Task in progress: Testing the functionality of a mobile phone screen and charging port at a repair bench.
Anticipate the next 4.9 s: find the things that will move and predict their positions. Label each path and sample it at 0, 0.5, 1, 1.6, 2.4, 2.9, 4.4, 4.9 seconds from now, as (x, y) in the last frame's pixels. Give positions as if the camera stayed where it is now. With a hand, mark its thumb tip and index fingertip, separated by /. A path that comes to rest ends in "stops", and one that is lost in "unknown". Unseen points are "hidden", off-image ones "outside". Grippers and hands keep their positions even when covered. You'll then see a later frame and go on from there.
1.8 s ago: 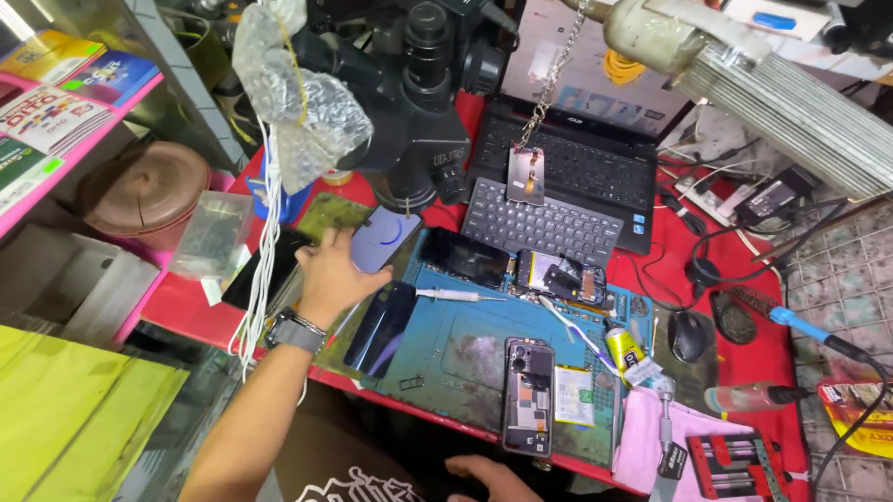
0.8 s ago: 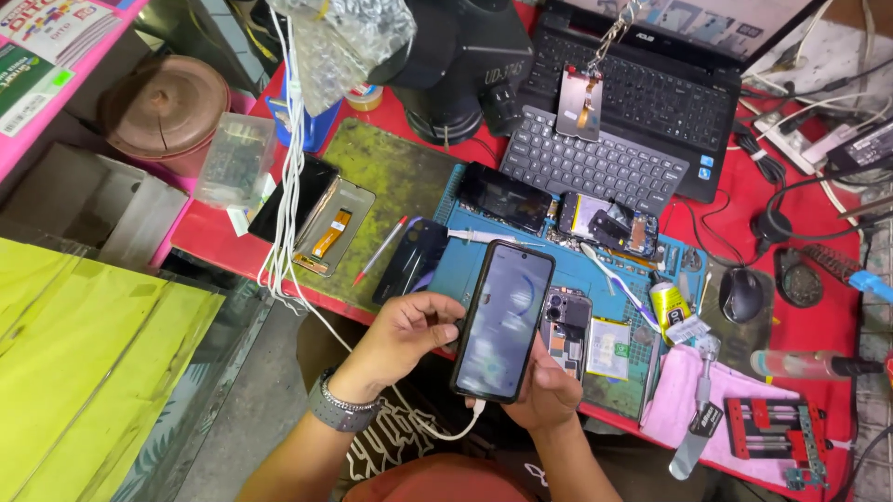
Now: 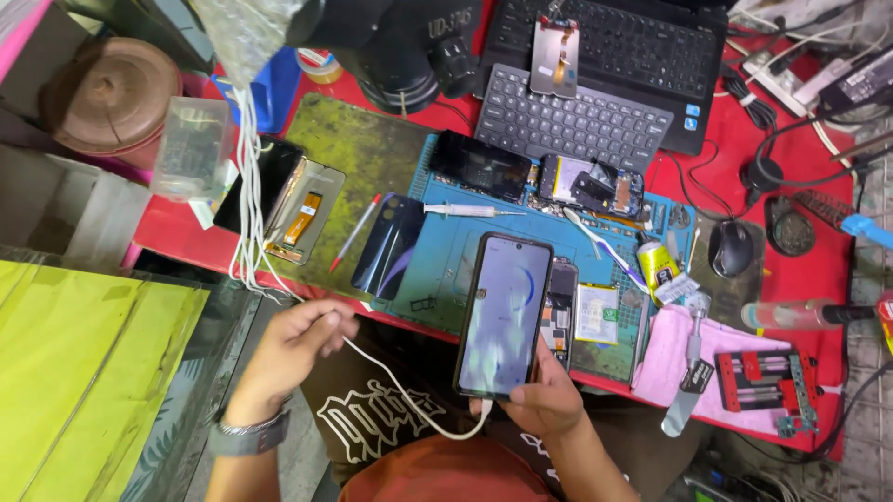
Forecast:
black-cased smartphone: (504, 317) (520, 298) (531, 298) (524, 307) (530, 314) (508, 335) (507, 343) (603, 309)
white charging cable: (380, 365) (403, 335) (403, 335) (403, 335) (403, 335) (403, 335) (403, 335) (355, 359)
left hand: (336, 320)/(352, 320) (426, 385)/(442, 382) (457, 361)/(467, 363) (449, 361)/(440, 362) (471, 450)/(454, 451) (465, 333)/(479, 342) (471, 341)/(476, 357) (523, 418)/(510, 400)
right hand: (510, 393)/(496, 311) (517, 373)/(511, 306) (535, 373)/(526, 299) (529, 348)/(510, 305) (543, 367)/(524, 309) (533, 392)/(505, 328) (525, 402)/(500, 347) (620, 387)/(574, 293)

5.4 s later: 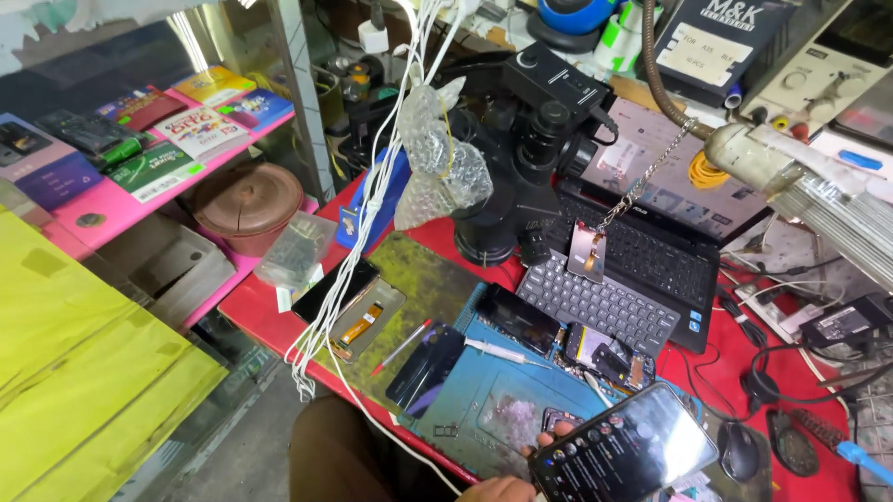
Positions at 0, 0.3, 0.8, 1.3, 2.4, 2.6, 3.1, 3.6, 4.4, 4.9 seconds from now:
black-cased smartphone: (617, 451) (614, 447) (610, 447) (556, 446) (536, 463) (537, 463) (533, 460) (541, 451) stops
white charging cable: (392, 436) (383, 438) (367, 436) (362, 429) stops
left hand: outside outside (500, 498)/(495, 493) (485, 462)/(499, 459) (500, 462)/(496, 463) (502, 464)/(500, 462) (499, 463)/(502, 461) (501, 486)/(506, 471) (504, 501)/(520, 466) (498, 500)/(522, 467)

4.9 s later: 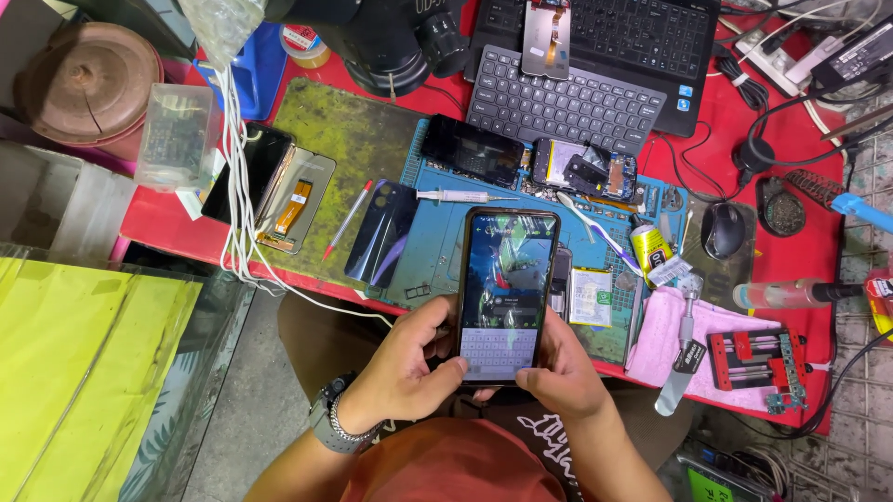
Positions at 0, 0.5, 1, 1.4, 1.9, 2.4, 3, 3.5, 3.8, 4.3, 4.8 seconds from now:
left hand: (461, 357)/(483, 318) (473, 356)/(487, 320) (475, 360)/(478, 335) (476, 341)/(478, 325) (477, 344)/(489, 307) (469, 355)/(490, 310) (475, 349)/(489, 313) (481, 340)/(486, 311) (471, 342)/(489, 307) stops
right hand: (512, 373)/(497, 304) (506, 369)/(499, 309) (503, 349)/(505, 308) (504, 359)/(503, 318) (521, 373)/(500, 301) (514, 373)/(503, 305) (515, 367)/(499, 302) (509, 364)/(501, 307) (513, 365)/(499, 307) (514, 364)/(501, 308) (506, 369)/(499, 306)

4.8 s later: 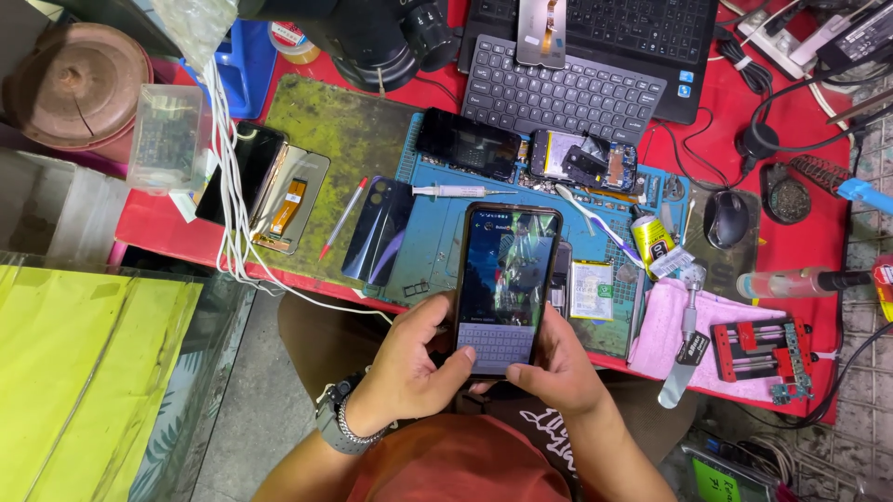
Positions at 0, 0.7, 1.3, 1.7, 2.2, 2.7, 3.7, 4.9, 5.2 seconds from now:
left hand: (469, 347)/(481, 312) (467, 354)/(482, 321) (476, 337)/(480, 306) (475, 334)/(481, 310) (473, 344)/(477, 314) (483, 335)/(479, 295) (477, 349)/(483, 312) (468, 351)/(478, 330) (468, 352)/(485, 324)
right hand: (503, 370)/(494, 305) (495, 366)/(498, 297) (506, 362)/(495, 305) (499, 371)/(495, 307) (512, 368)/(498, 305) (504, 371)/(493, 302) (522, 365)/(503, 306) (516, 368)/(500, 298) (511, 367)/(501, 298)

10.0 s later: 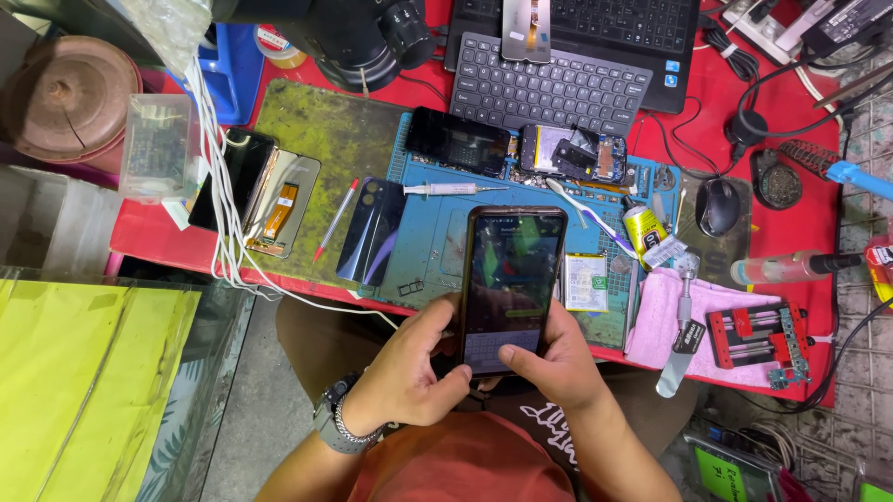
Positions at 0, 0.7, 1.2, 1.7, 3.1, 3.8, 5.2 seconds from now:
black-cased smartphone: (511, 290) (507, 288) (509, 289) (509, 290) (505, 288) (488, 293) (459, 322)
left hand: (465, 364)/(481, 324) (462, 361)/(484, 319) (463, 363)/(485, 313) (461, 363)/(485, 316) (482, 373)/(486, 300) (468, 376)/(472, 310) (413, 295)/(436, 289)
right hand: (502, 349)/(501, 304) (517, 355)/(499, 302) (515, 348)/(503, 308) (510, 343)/(501, 308) (549, 328)/(499, 291) (533, 331)/(480, 298) (502, 367)/(463, 319)

